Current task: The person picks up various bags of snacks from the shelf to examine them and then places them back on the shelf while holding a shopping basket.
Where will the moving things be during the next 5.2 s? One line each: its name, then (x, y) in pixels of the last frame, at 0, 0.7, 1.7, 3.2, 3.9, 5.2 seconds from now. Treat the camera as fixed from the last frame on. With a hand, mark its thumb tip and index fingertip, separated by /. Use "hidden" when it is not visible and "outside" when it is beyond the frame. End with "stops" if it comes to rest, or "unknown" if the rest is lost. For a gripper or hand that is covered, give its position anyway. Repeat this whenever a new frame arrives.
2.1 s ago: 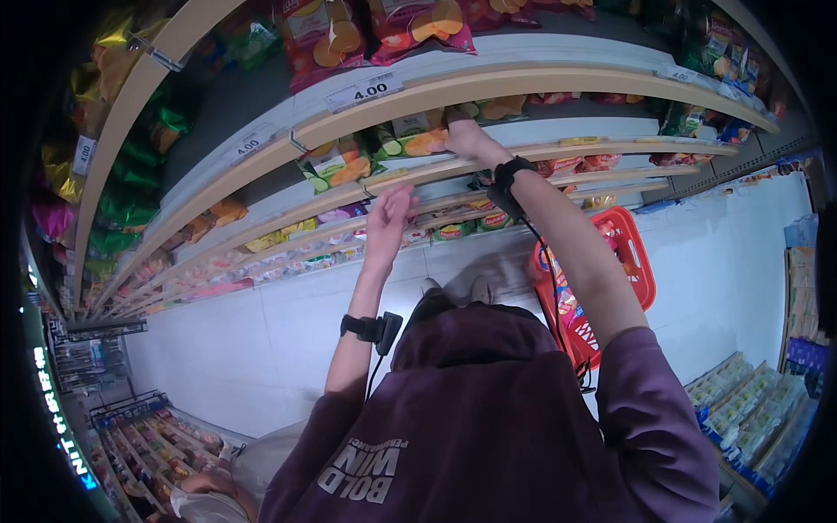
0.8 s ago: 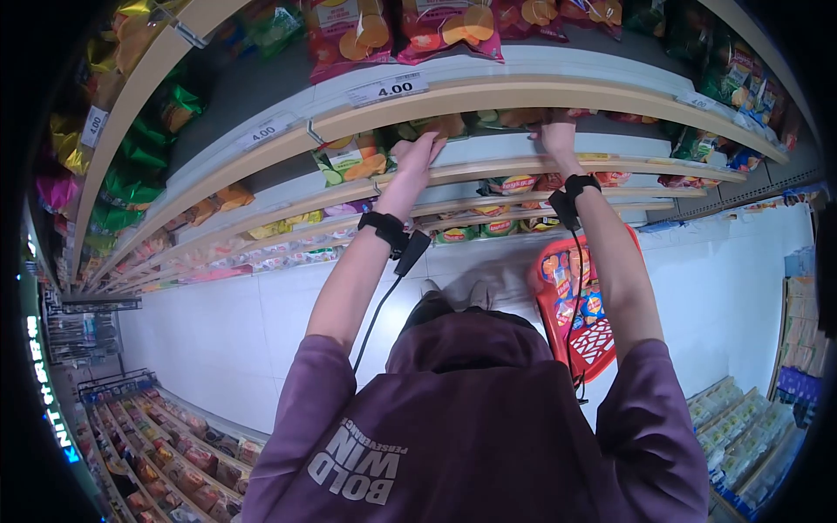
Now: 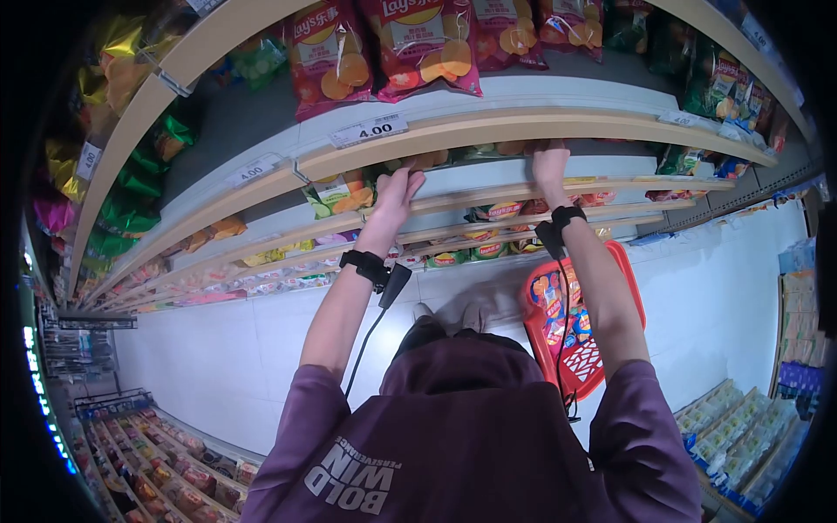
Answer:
red shopping basket: (579, 318) (579, 318) (579, 318) (579, 318) (579, 318) (544, 345)
light green cucumber chip bag: (339, 194) (339, 194) (339, 194) (344, 191) (357, 190) (344, 191)
left hand: (408, 160)/(409, 162) (410, 165)/(405, 172) (404, 149)/(392, 148) (347, 196)/(325, 193) (351, 189)/(332, 182) (350, 350)/(351, 343)
right hand: (538, 143)/(535, 139) (468, 173)/(489, 166) (460, 144)/(478, 134) (372, 203)/(370, 197) (397, 180)/(392, 168) (533, 307)/(542, 299)

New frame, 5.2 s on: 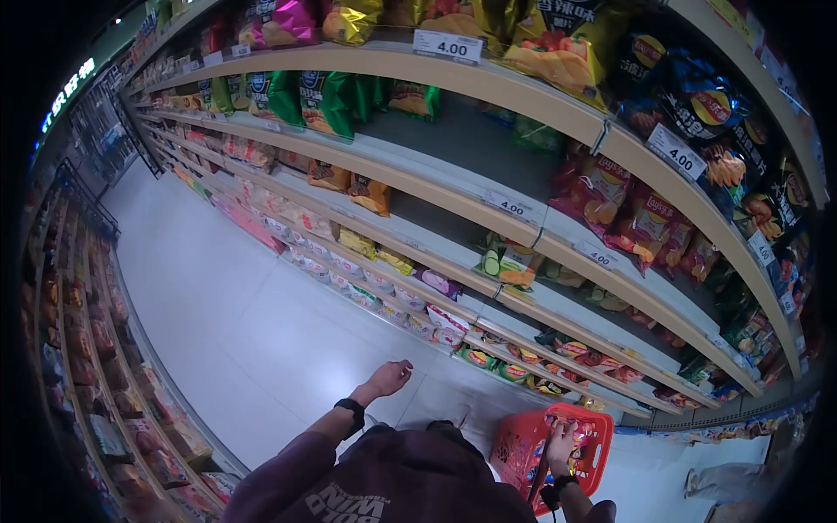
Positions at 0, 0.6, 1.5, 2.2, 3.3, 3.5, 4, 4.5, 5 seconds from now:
red shopping basket: (552, 455) (523, 458) (493, 427) (493, 427) (493, 427) (493, 427) (493, 427) (510, 449) (513, 464)
left hand: (404, 376)/(405, 371) (278, 470)/(279, 475) (332, 364)/(331, 367) (296, 367)/(297, 370) (277, 343)/(279, 348) (274, 333)/(276, 337) (270, 345)/(270, 350) (304, 354)/(304, 357) (295, 412)/(295, 409)
right hand: (561, 424)/(565, 423) (527, 448)/(538, 458) (478, 305)/(482, 319) (500, 56)/(505, 63) (461, 76)/(481, 65) (430, 111)/(452, 96) (450, 300)/(479, 270) (485, 475)/(509, 474) (477, 476)/(486, 486)

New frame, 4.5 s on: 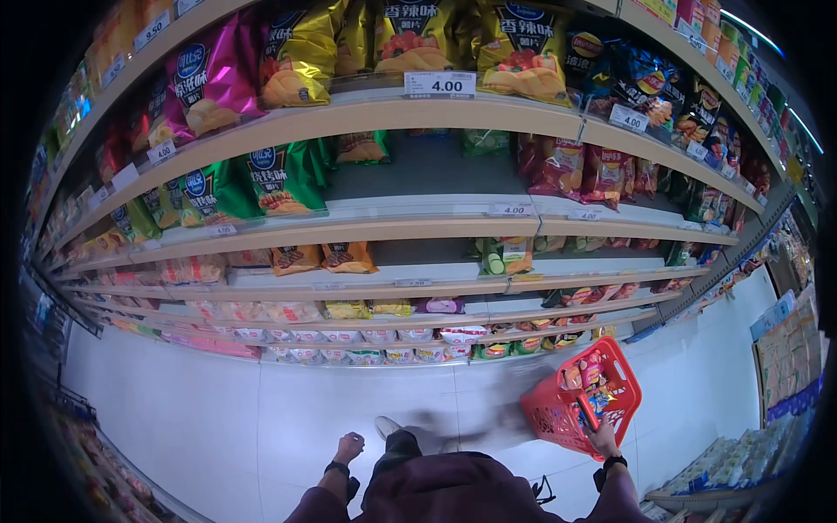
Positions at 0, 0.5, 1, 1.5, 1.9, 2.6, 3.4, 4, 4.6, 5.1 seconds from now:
red shopping basket: (583, 399) (593, 408) (585, 420) (569, 429) (547, 432) (480, 431) (436, 408) (433, 426) (463, 424) (469, 419)
left hand: (361, 437)/(361, 440) (386, 491)/(381, 490) (393, 475)/(389, 475) (380, 479)/(378, 480) (366, 511)/(361, 513) (302, 457)/(303, 458) (285, 474)/(285, 475) (300, 459)/(301, 461) (394, 413)/(388, 412) (397, 416)/(389, 411)
right hand: (583, 428)/(598, 416) (577, 434)/(587, 436) (554, 438)/(561, 440) (524, 437)/(528, 432) (509, 429)/(513, 418) (434, 436)/(439, 422) (371, 413)/(375, 407) (361, 417)/(369, 407) (404, 427)/(415, 425) (527, 474)/(530, 483)

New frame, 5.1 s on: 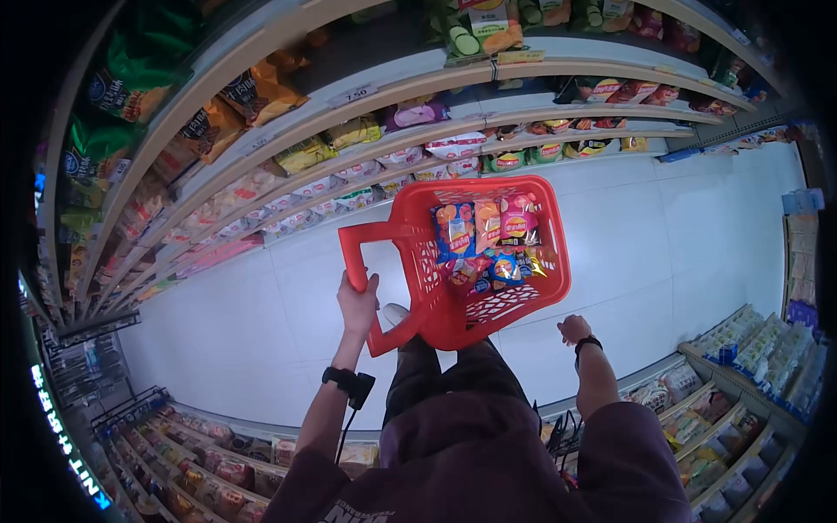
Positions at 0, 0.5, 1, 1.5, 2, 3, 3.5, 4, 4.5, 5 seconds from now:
red shopping basket: (473, 261) (465, 235) (469, 230) (474, 265) (457, 354) (435, 490) stops
large blue Lay's chip bag: (454, 230) (454, 230) (458, 229) (493, 270) (457, 289) (433, 249) (430, 301) (430, 334) (448, 337) (433, 360)
left hand: (375, 277)/(366, 272) (374, 277)/(365, 272) (373, 278)/(366, 278) (371, 280)/(359, 279) (399, 293)/(360, 267) (391, 316)/(414, 279) (437, 360)/(425, 309) (433, 371)/(414, 324) (448, 376)/(430, 329) (457, 379)/(424, 331)
right hand: (558, 322)/(562, 333) (458, 253)/(462, 257) (474, 247)/(472, 252) (499, 276)/(505, 275) (490, 281)/(490, 270) (460, 166)/(472, 141) (452, 271)/(460, 250) (434, 319)/(442, 304) (427, 311)/(437, 292) (415, 362)/(425, 351)

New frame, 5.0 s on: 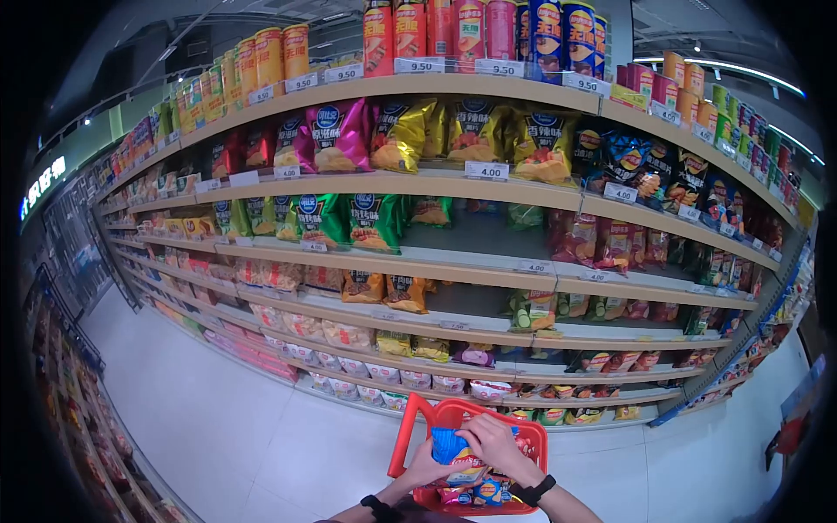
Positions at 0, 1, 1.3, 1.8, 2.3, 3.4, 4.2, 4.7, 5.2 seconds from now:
large blue Lay's chip bag: (458, 455) (455, 428) (453, 421) (452, 427) (452, 424) (460, 413) (467, 425) (469, 430) (460, 429)
left hand: (469, 466)/(457, 442) (454, 437)/(437, 413) (452, 430)/(443, 411) (442, 417)/(445, 409) (446, 438)/(441, 415) (455, 439)/(449, 413) (453, 413)/(457, 411) (453, 412)/(464, 415) (440, 412)/(454, 415)
right hand: (461, 434)/(468, 430) (462, 436)/(472, 418) (470, 421)/(478, 401) (474, 415)/(473, 401) (469, 421)/(478, 400) (483, 415)/(481, 400) (486, 415)/(490, 405) (495, 415)/(490, 413) (490, 413)/(483, 410)

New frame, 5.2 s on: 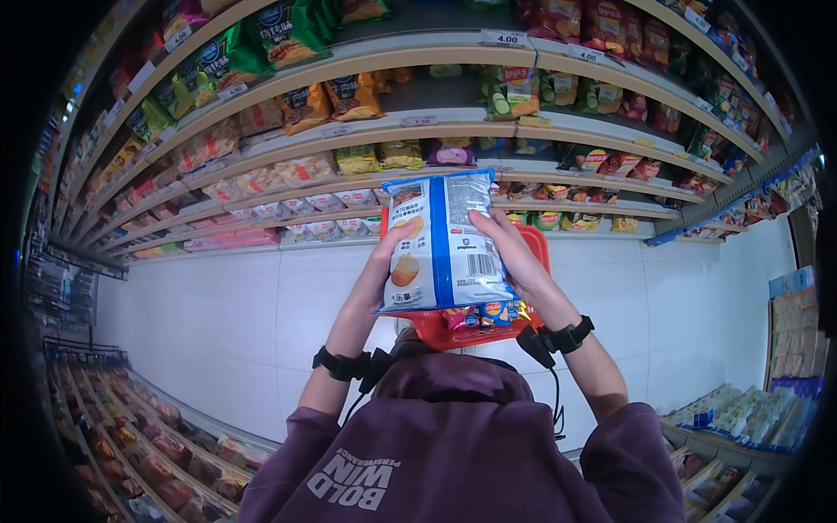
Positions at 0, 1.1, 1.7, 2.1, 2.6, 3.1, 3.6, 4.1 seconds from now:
red shopping basket: (476, 298) (476, 298) (476, 298) (476, 298) (476, 298) (435, 266) (454, 280) (465, 293)
large blue Lay's chip bag: (442, 242) (409, 223) (442, 229) (428, 248) (375, 272) (260, 295) (250, 298) (239, 290)
left hand: (410, 223)/(431, 224) (408, 238)/(393, 217) (398, 239)/(390, 223) (429, 284)/(422, 248) (379, 301)/(372, 278) (270, 312)/(263, 300) (252, 318)/(252, 304) (239, 313)/(237, 296)
right hand: (476, 214)/(468, 213) (414, 273)/(452, 202) (465, 238)/(461, 216) (444, 262)/(444, 235) (390, 279)/(403, 251) (359, 261)/(375, 239) (383, 249)/(403, 234) (389, 249)/(411, 241)

